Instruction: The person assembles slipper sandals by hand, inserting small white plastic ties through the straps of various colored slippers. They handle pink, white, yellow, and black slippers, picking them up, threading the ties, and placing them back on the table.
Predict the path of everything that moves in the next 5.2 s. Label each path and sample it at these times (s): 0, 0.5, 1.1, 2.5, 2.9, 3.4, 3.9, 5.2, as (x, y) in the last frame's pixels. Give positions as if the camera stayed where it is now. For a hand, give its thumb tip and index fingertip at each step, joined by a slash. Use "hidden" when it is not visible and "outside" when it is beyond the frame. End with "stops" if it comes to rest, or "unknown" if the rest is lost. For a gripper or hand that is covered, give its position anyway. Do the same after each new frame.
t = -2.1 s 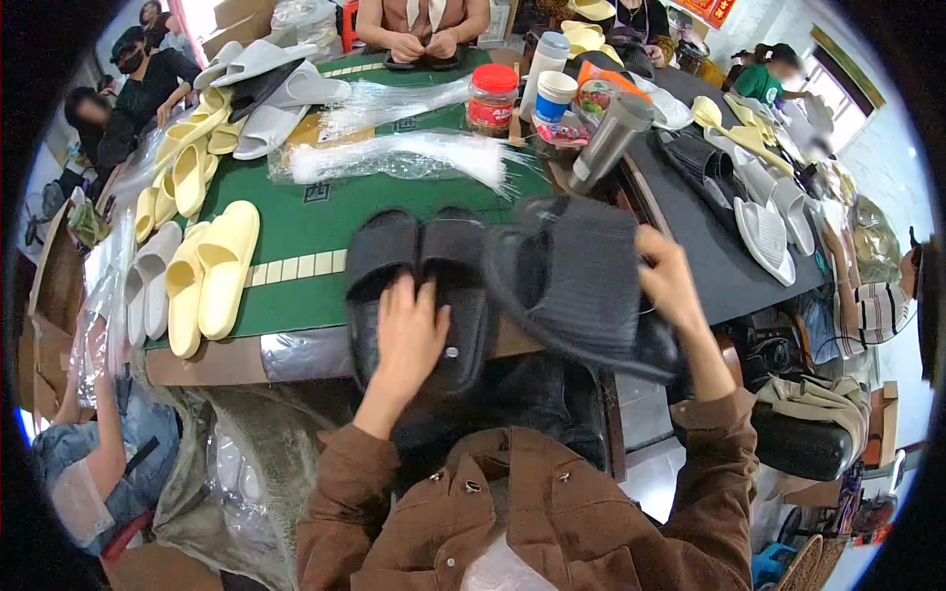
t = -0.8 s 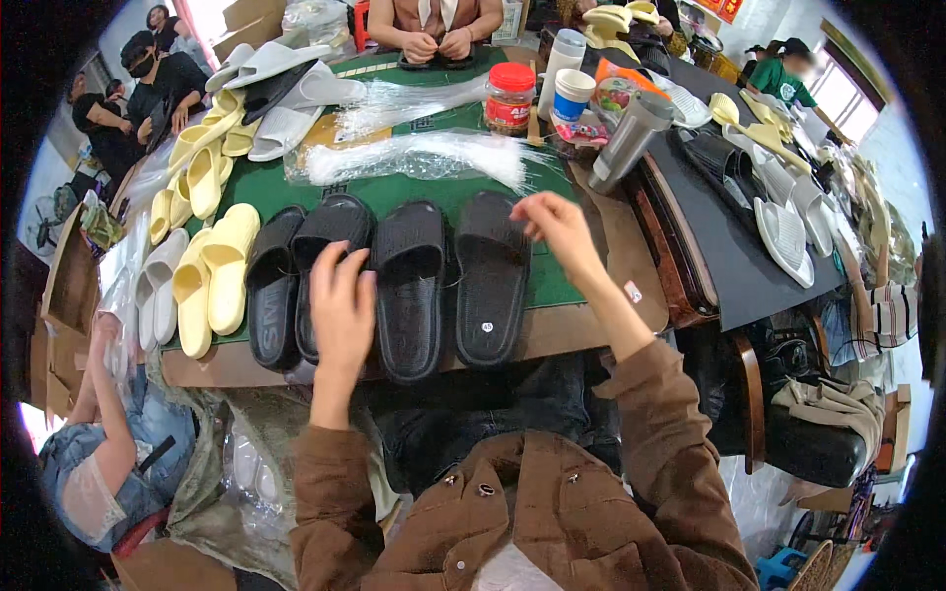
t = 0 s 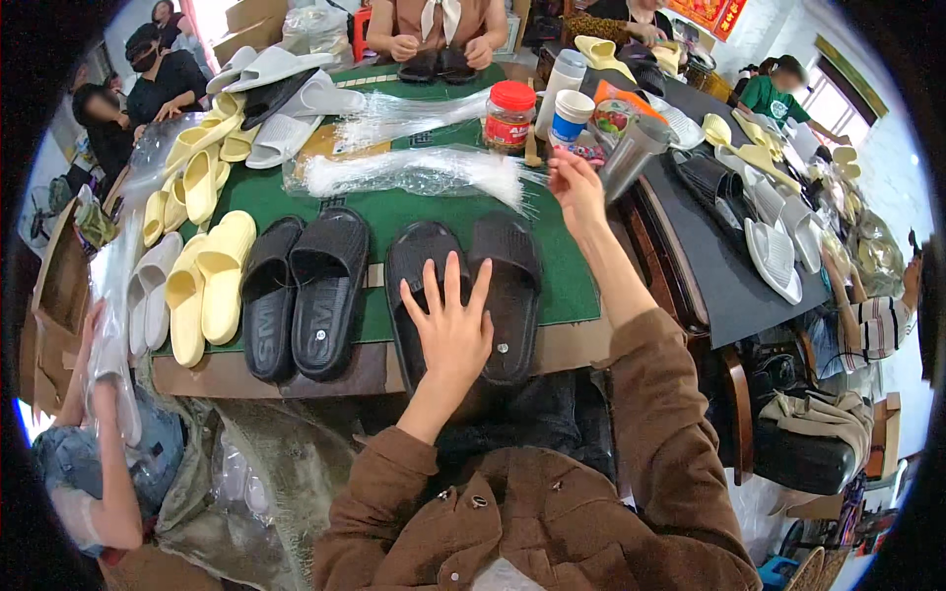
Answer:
pair of black slippers: (464, 298) (465, 300) (471, 310) (462, 294) (470, 312) (472, 317) stops
thin white plastic tie: (544, 165) (760, 224) (618, 367) (469, 299) (480, 318) (452, 243) (451, 241) (460, 225)
left hand: (481, 312)/(488, 263) (480, 313)/(486, 265) (555, 391)/(573, 364) (487, 301)/(453, 285) (499, 319)/(462, 309) (499, 314)/(458, 310) (499, 313)/(455, 309) (451, 240)/(446, 226)
right hand: (563, 159)/(557, 150) (804, 246)/(804, 220) (649, 342)/(638, 339) (476, 279)/(484, 275) (496, 314)/(496, 291) (449, 226)/(455, 222) (447, 228)/(456, 233) (472, 210)/(467, 212)

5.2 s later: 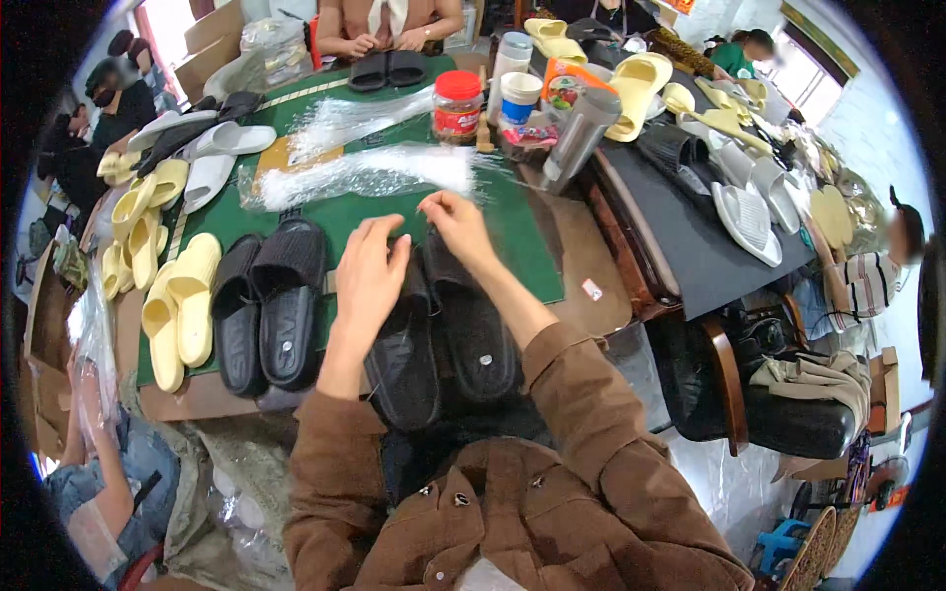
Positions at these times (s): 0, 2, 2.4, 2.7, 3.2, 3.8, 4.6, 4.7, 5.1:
pair of black slippers: (436, 318) (453, 320) (459, 322) (462, 320) (460, 318) (449, 310) (418, 320) (408, 321) (323, 315)
pair of white slippers: (755, 216) (699, 241) (709, 256) (705, 256) (704, 252) (682, 265) (533, 277) stops
thin white plastic tie: (414, 220) (433, 245) (438, 244) hidden hidden hidden hidden hidden hidden
left hand: (404, 237)/(398, 223) (409, 235)/(415, 237) (413, 237)/(416, 238) (427, 267)/(425, 240) (426, 302)/(432, 272) (445, 359)/(446, 324) (457, 313)/(441, 287) (451, 312)/(438, 286) (387, 294)/(382, 268)
right hand: (427, 203)/(423, 206) (718, 267)/(718, 275) (723, 290)/(720, 281) (735, 274)/(739, 252) (721, 249)/(758, 233) (698, 247)/(690, 215) (545, 253)/(545, 229) stops

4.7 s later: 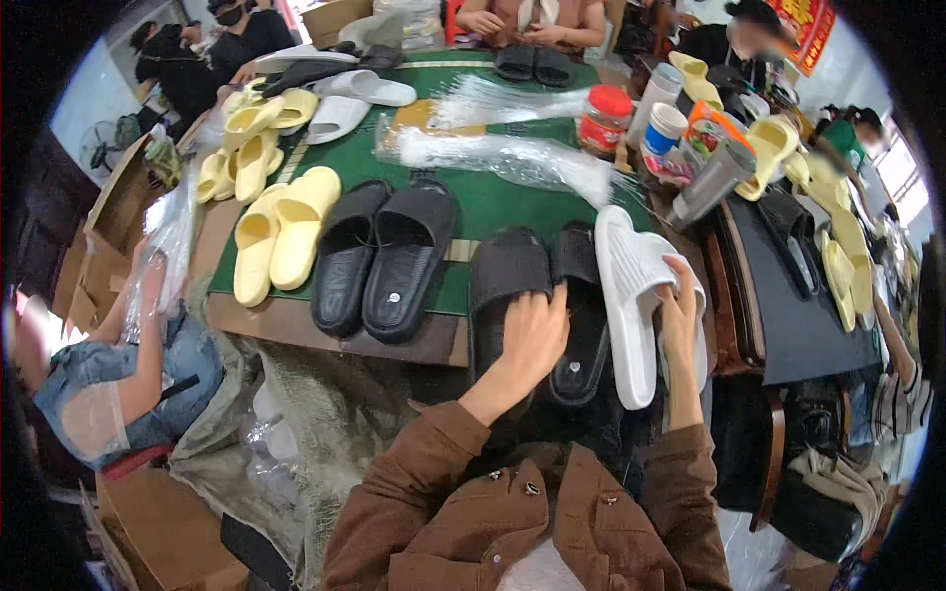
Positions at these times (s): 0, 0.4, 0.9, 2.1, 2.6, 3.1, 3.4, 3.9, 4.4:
pair of black slippers: (540, 307) (483, 275) (425, 287) (267, 223) (276, 228) stops
pair of white slippers: (646, 303) (646, 302) (642, 305) (549, 300) stops
thin white plastic tie: hidden hidden hidden hidden (620, 306) (612, 295) (612, 319) (594, 325) (593, 324)
left hand: (563, 312)/(559, 284) (516, 277)/(519, 251) (440, 278)/(450, 257) (281, 215)/(271, 186) (540, 271)/(539, 241) (586, 335)/(597, 310) (488, 339)/(512, 308) (465, 324)/(484, 320) (496, 330)/(500, 311)
right hand: (662, 284)/(666, 261) (662, 282)/(665, 261) (661, 285)/(664, 263) (559, 281)/(570, 233) (620, 320)/(619, 272) (649, 292)/(633, 280) (715, 307)/(712, 291) (706, 323)/(704, 315) (674, 316)/(668, 308)

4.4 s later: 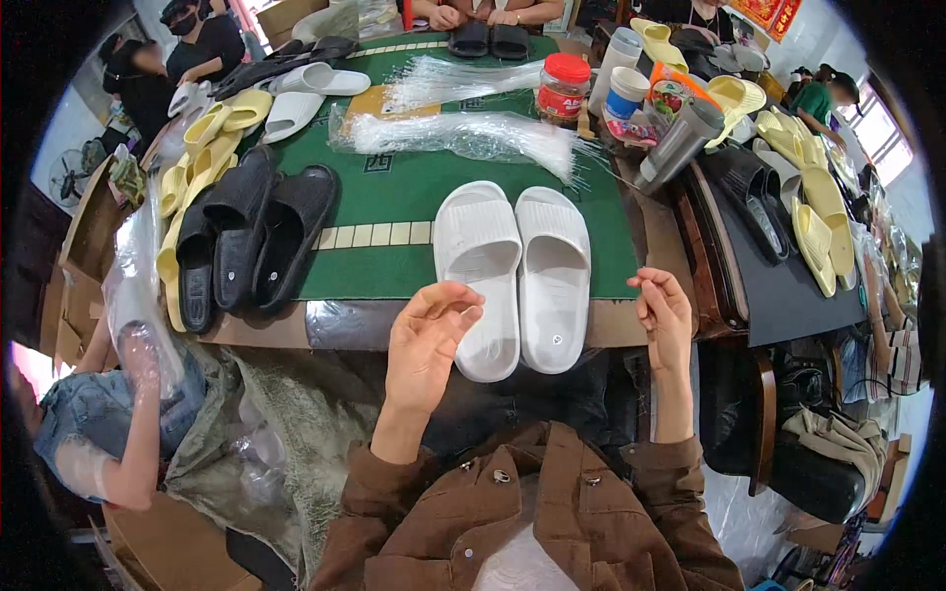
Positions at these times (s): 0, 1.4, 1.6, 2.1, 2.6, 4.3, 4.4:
thin white plastic tie: (559, 297) (540, 314) hidden hidden hidden (513, 196) (515, 195)
left hand: (455, 312)/(458, 293) (502, 331)/(497, 310) (517, 308)/(493, 266) (535, 285)/(507, 253) (535, 284)/(513, 263) stops
right hand: (647, 282)/(640, 274) (610, 299)/(603, 277) (554, 292)/(556, 260) (531, 246)/(531, 247) (536, 261)/(537, 267) (522, 172)/(518, 174) (527, 169)/(522, 171)

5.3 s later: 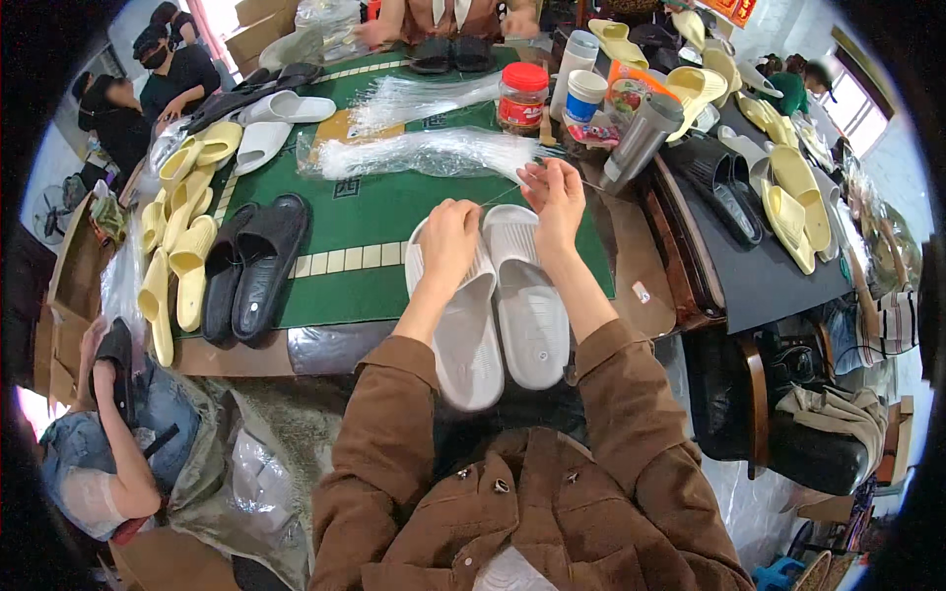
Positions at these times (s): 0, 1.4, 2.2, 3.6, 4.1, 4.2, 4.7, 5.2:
pair of white slippers: (488, 300) (496, 296) (500, 294) (357, 287) (207, 267) (204, 268) (197, 277) (246, 287)
pair of black slippers: (721, 186) (707, 190) (711, 226) (551, 272) (509, 278) stops
thin white plastic tie: hidden hidden hidden (555, 251) (524, 244) (543, 249) hidden hidden
left hand: (475, 211)/(474, 212) (469, 216)/(475, 218) (466, 213)/(470, 206) (381, 298)/(377, 258) (206, 265)/(204, 254) (200, 267)/(195, 251) (212, 272)/(196, 253) (513, 326)/(524, 297)
right hand: (553, 162)/(544, 164) (699, 170)/(707, 177) (721, 219)/(736, 229) (566, 257)/(581, 265) (537, 258)/(533, 266) (549, 263)/(538, 268) (686, 389)/(684, 403) (677, 383)/(682, 387)

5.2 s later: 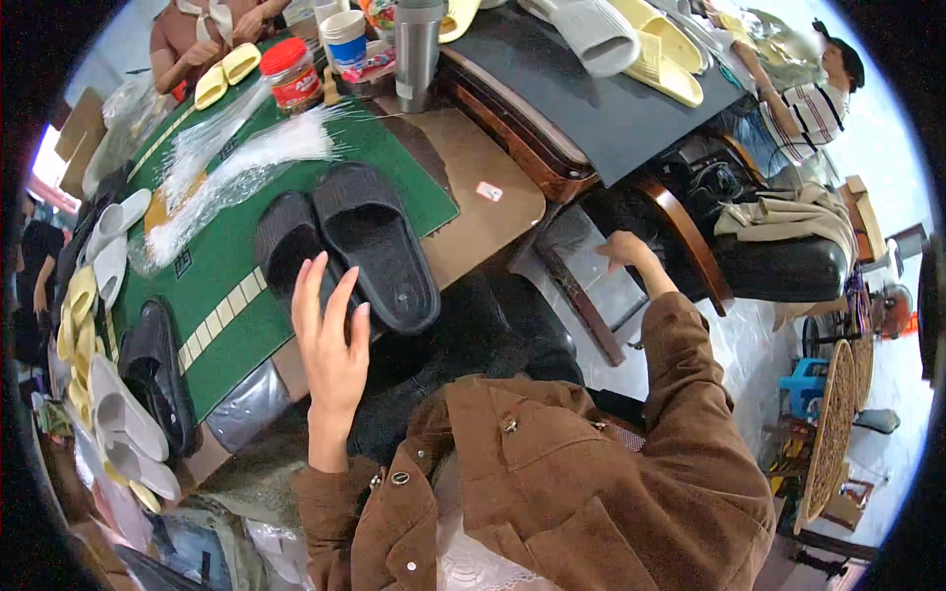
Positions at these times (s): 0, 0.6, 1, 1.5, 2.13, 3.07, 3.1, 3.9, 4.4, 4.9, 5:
thin white plastic tie: hidden (466, 254) (507, 301) (406, 316) (343, 289) hidden hidden (309, 182) (300, 192) (292, 198) (303, 194)
left hand: (359, 305)/(353, 272) (463, 332)/(447, 271) (389, 362)/(402, 354) (312, 337)/(317, 319) (313, 266)/(310, 259) (357, 245)/(331, 237) (357, 244)/(330, 235) (361, 238)/(334, 239) (365, 240)/(341, 244) (360, 235)/(332, 241) (362, 239)/(330, 244)
right hand: (598, 257)/(606, 257) (530, 247)/(477, 254) (647, 144)/(588, 104) (502, 224)/(493, 211) (365, 241)/(363, 217) (352, 238)/(364, 243) (351, 239)/(365, 244) (304, 184)/(300, 177) (300, 178)/(304, 189) (292, 197)/(295, 192) (298, 182)/(302, 181)

